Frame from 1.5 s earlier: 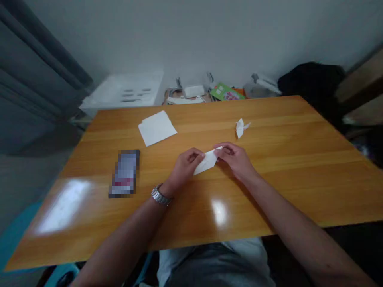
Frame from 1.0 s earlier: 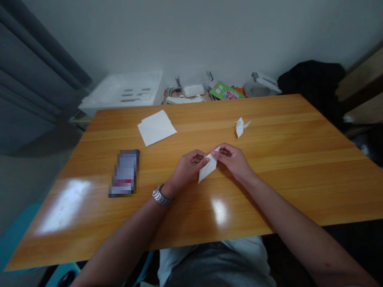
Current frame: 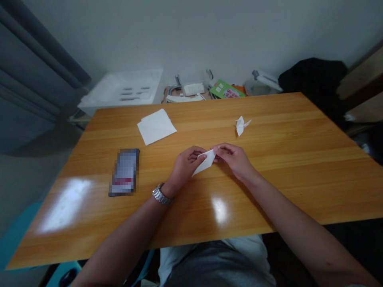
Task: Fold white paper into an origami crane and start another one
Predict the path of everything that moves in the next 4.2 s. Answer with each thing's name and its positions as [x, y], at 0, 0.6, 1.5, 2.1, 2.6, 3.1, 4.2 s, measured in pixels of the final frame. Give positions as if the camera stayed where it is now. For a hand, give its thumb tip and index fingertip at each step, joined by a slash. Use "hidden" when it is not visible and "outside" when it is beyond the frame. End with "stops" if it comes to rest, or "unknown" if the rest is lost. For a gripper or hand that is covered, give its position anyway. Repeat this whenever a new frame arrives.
partly folded diamond-shaped white paper: [206, 160] [206, 165] [205, 166] [206, 166] [206, 166] [206, 169] [204, 172]
right hand: [214, 149]/[213, 151] [212, 150]/[211, 152] [213, 150]/[213, 152] [213, 150]/[211, 149] [212, 150]/[212, 151] [210, 152]/[211, 154] [202, 165]/[205, 169]

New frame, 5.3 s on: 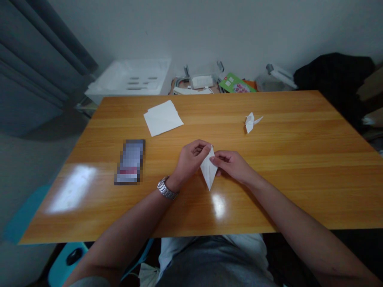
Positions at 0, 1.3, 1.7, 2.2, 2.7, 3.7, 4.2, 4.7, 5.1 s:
partly folded diamond-shaped white paper: [209, 168] [210, 167] [210, 167] [210, 168] [209, 168] [212, 167] [216, 159] stops

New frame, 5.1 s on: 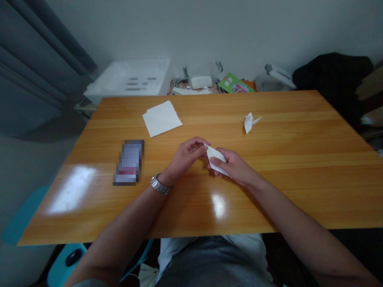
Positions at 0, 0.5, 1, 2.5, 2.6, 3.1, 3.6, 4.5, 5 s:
partly folded diamond-shaped white paper: [217, 159] [217, 158] [216, 158] [216, 150] [216, 150] [211, 144] [212, 145] [210, 145] [208, 146]
left hand: [209, 148]/[209, 146] [209, 146]/[210, 150] [207, 145]/[205, 153] [209, 155]/[214, 148] [212, 162]/[218, 151] [210, 162]/[213, 147] [211, 163]/[214, 147] [203, 165]/[206, 150] [204, 165]/[207, 150]
right hand: [209, 158]/[210, 160] [210, 157]/[211, 160] [209, 158]/[211, 161] [221, 148]/[216, 143] [222, 148]/[216, 143] [216, 154]/[210, 141] [213, 159]/[211, 143] [209, 155]/[210, 140] [205, 155]/[206, 139]

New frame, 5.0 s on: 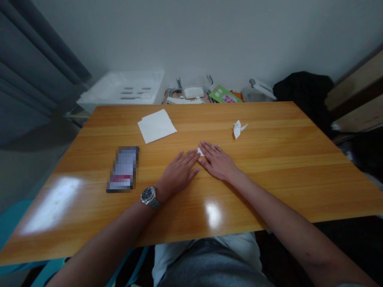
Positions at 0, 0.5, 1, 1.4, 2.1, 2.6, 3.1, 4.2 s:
left hand: [198, 170]/[200, 156] [198, 168]/[200, 156] [203, 164]/[206, 151] [195, 167]/[198, 154] [203, 162]/[204, 154] [202, 162]/[204, 154] [201, 163]/[201, 157] [201, 160]/[201, 160]
right hand: [199, 160]/[199, 145] [209, 154]/[212, 141] [208, 155]/[211, 141] [207, 155]/[210, 141] [209, 155]/[210, 142] [211, 153]/[208, 143] [208, 161]/[203, 160] [206, 160]/[204, 160]

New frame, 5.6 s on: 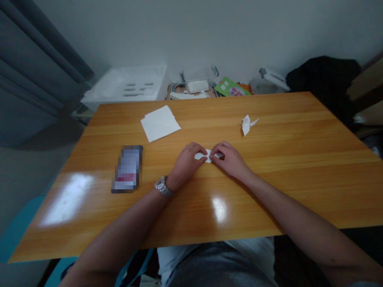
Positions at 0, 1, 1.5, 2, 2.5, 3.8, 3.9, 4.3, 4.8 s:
right hand: [212, 156]/[212, 156] [211, 155]/[211, 155] [211, 155]/[211, 155] [212, 156]/[212, 150] [213, 154]/[212, 150] [214, 154]/[211, 150] [215, 154]/[211, 150] [213, 165]/[205, 160] [214, 165]/[206, 160]

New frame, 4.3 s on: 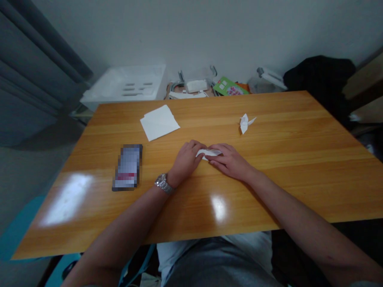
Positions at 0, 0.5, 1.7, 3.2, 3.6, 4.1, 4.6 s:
left hand: [204, 153]/[207, 150] [199, 155]/[203, 149] [199, 160]/[202, 156] [202, 160]/[202, 148] [196, 160]/[207, 150] [196, 158]/[205, 151] [200, 160]/[207, 153]
right hand: [211, 163]/[204, 158] [213, 164]/[205, 159] [221, 159]/[212, 153] [213, 172]/[205, 161] [216, 162]/[208, 154] stops

